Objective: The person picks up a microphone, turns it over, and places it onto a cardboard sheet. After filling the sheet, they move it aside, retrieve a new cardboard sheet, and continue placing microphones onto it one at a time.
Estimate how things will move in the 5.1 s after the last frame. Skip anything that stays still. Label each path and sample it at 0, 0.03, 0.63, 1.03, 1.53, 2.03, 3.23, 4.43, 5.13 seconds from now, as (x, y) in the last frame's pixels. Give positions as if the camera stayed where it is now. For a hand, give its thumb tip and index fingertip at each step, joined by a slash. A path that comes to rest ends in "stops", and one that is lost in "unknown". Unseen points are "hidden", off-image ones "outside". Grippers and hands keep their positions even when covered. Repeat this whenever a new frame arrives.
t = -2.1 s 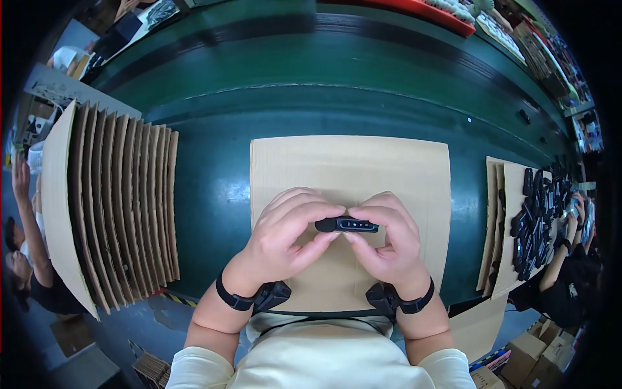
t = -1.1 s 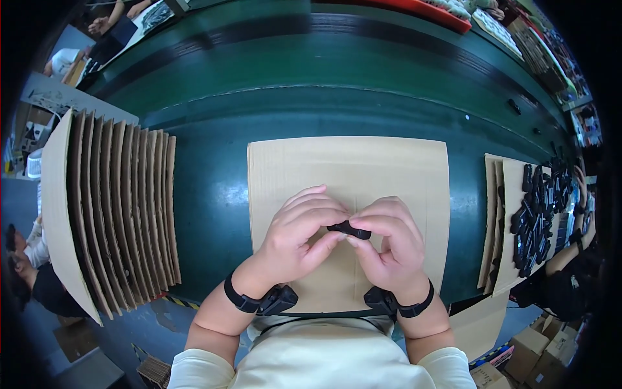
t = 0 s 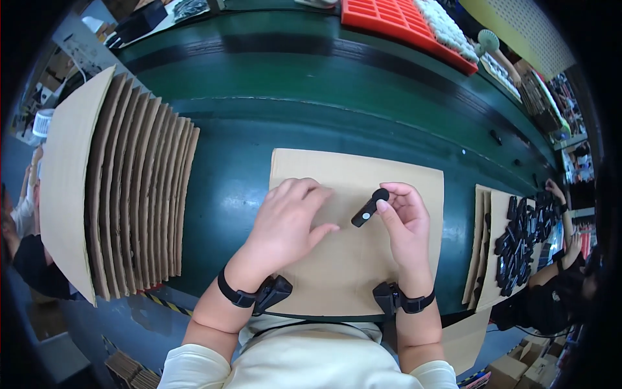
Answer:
small black microphone: (369, 208) (367, 207) (302, 153) (294, 161) stops
small black microphone: (497, 137) (497, 137) (497, 137) (497, 137) (497, 137) (465, 120) (369, 247) (348, 250) (341, 252)
left hand: (334, 230)/(332, 198) (328, 228)/(326, 193) (325, 247)/(334, 197) (325, 246)/(333, 197) (321, 249)/(332, 200) (322, 247)/(331, 200) (349, 253)/(356, 219) (343, 247)/(350, 226) (339, 246)/(351, 228)
right hand: (374, 205)/(378, 186) (375, 203)/(379, 185) (317, 143)/(316, 131) (307, 149)/(309, 144) (336, 136)/(337, 128) (460, 126)/(469, 112) (367, 249)/(372, 231) (356, 248)/(368, 230) (350, 254)/(355, 228)

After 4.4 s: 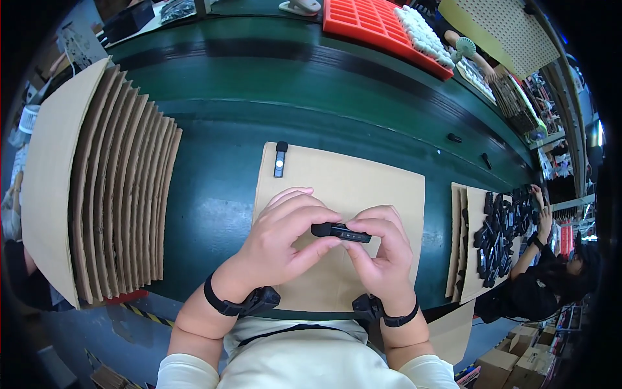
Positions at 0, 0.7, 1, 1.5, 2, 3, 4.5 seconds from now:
small black microphone: (341, 232) (335, 234) (335, 228) (303, 168) (298, 162) stops
small black microphone: (454, 138) (454, 138) (454, 138) (454, 138) (454, 138) (371, 128) (343, 235)
left hand: (329, 241)/(336, 220) (325, 241)/(337, 222) (324, 235)/(334, 218) (304, 235)/(299, 218) (305, 237)/(302, 219) (311, 225)/(306, 209) (329, 243)/(338, 224)
right hand: (342, 243)/(353, 223) (336, 246)/(342, 220) (334, 207)/(322, 200) (312, 160)/(313, 149) (306, 153)/(307, 146) (379, 144)/(375, 136) (343, 241)/(354, 224)

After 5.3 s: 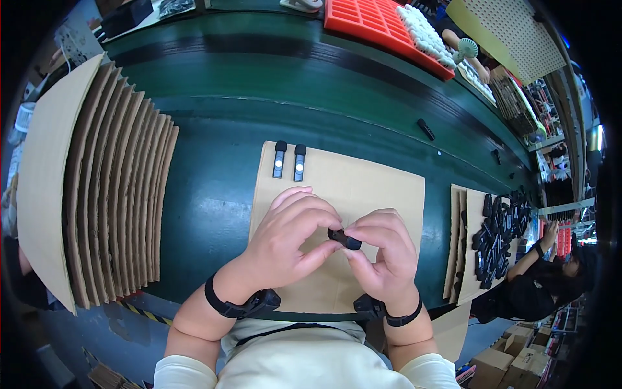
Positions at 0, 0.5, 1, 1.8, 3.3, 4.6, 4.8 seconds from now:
small black microphone: (344, 238) (330, 172) (318, 173) (319, 167) stops
small black microphone: (426, 129) (426, 129) (426, 129) (392, 114) (366, 229) (350, 220) (348, 196)
left hand: (331, 244)/(335, 227) (313, 235)/(307, 214) (311, 237)/(307, 216) unknown
right hand: (343, 249)/(350, 231) (337, 184)/(334, 169) (325, 195)/(322, 181) (397, 117)/(402, 109) (345, 245)/(357, 227) (346, 233)/(352, 217) (351, 205)/(351, 191)

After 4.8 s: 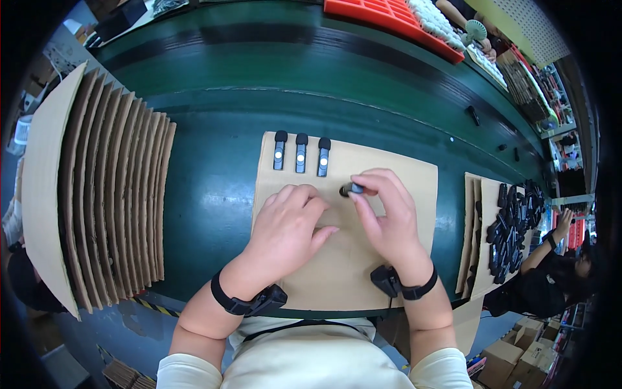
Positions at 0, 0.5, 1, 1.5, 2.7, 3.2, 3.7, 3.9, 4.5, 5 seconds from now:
small black microphone: (351, 189) (343, 172) (343, 162) stops
small black microphone: (473, 116) (473, 116) (473, 116) (456, 107) (374, 225) (376, 227) (372, 232) (364, 234) (369, 241) (370, 188)
left hand: (328, 231)/(325, 209) (322, 234)/(319, 216) (323, 235)/(317, 218) (323, 232)/(319, 216) (335, 237)/(340, 217) (342, 244)/(348, 226) (346, 249)/(353, 229) (347, 249)/(349, 229) (346, 250)/(352, 232) (335, 234)/(332, 211)
right hand: (357, 196)/(357, 182) (350, 192)/(347, 181) (373, 163)/(375, 147) (455, 113)/(463, 109) (352, 240)/(358, 221) (353, 244)/(365, 224) (352, 245)/(366, 229) (350, 247)/(361, 231) (353, 251)/(361, 235) (373, 200)/(374, 184)

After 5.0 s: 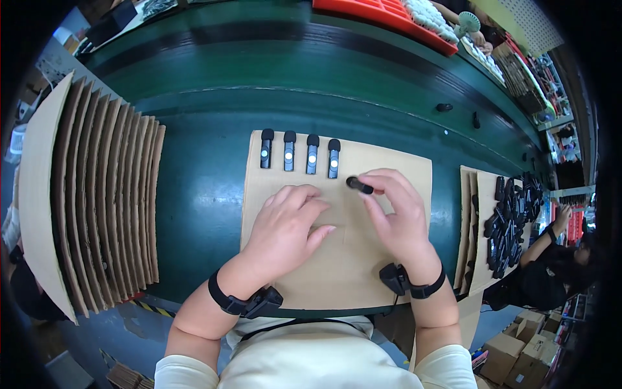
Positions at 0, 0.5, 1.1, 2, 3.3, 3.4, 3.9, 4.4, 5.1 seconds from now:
small black microphone: (360, 185) (351, 178) (353, 162) stops
small black microphone: (444, 107) (444, 107) (444, 107) (350, 200) (352, 221) (352, 223) (349, 232) (345, 233) (357, 207)
right hand: (365, 197)/(365, 180) (358, 201)/(355, 186) (385, 147)/(385, 128) (360, 212)/(361, 191) (377, 211)/(373, 193) (363, 227)/(365, 204) (352, 242)/(357, 220) (353, 239)/(355, 224) (362, 217)/(363, 199)

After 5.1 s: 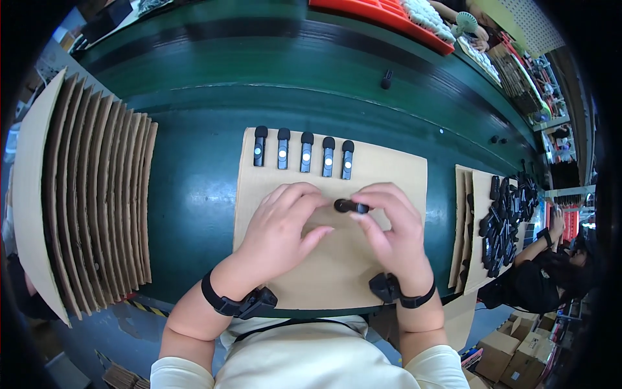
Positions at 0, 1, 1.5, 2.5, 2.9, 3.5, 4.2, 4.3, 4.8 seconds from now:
small black microphone: (351, 206) (365, 163) stops
small black microphone: (387, 80) (387, 80) (346, 71) (348, 231) (349, 229) (351, 237) (342, 240) (342, 240) (387, 206)
left hand: (323, 231)/(324, 206) (319, 234)/(318, 217) (320, 236)/(317, 221) (332, 243)/(325, 221) (334, 245)/(330, 223) (334, 248)/(339, 234) (331, 250)/(340, 233) (332, 250)/(341, 229) outside
right hand: (356, 216)/(358, 198) (372, 176)/(372, 154) (346, 82)/(345, 70) (353, 243)/(362, 223) (350, 247)/(360, 229) (352, 244)/(355, 224) (347, 230)/(339, 218) (343, 228)/(334, 219) (399, 201)/(410, 177)

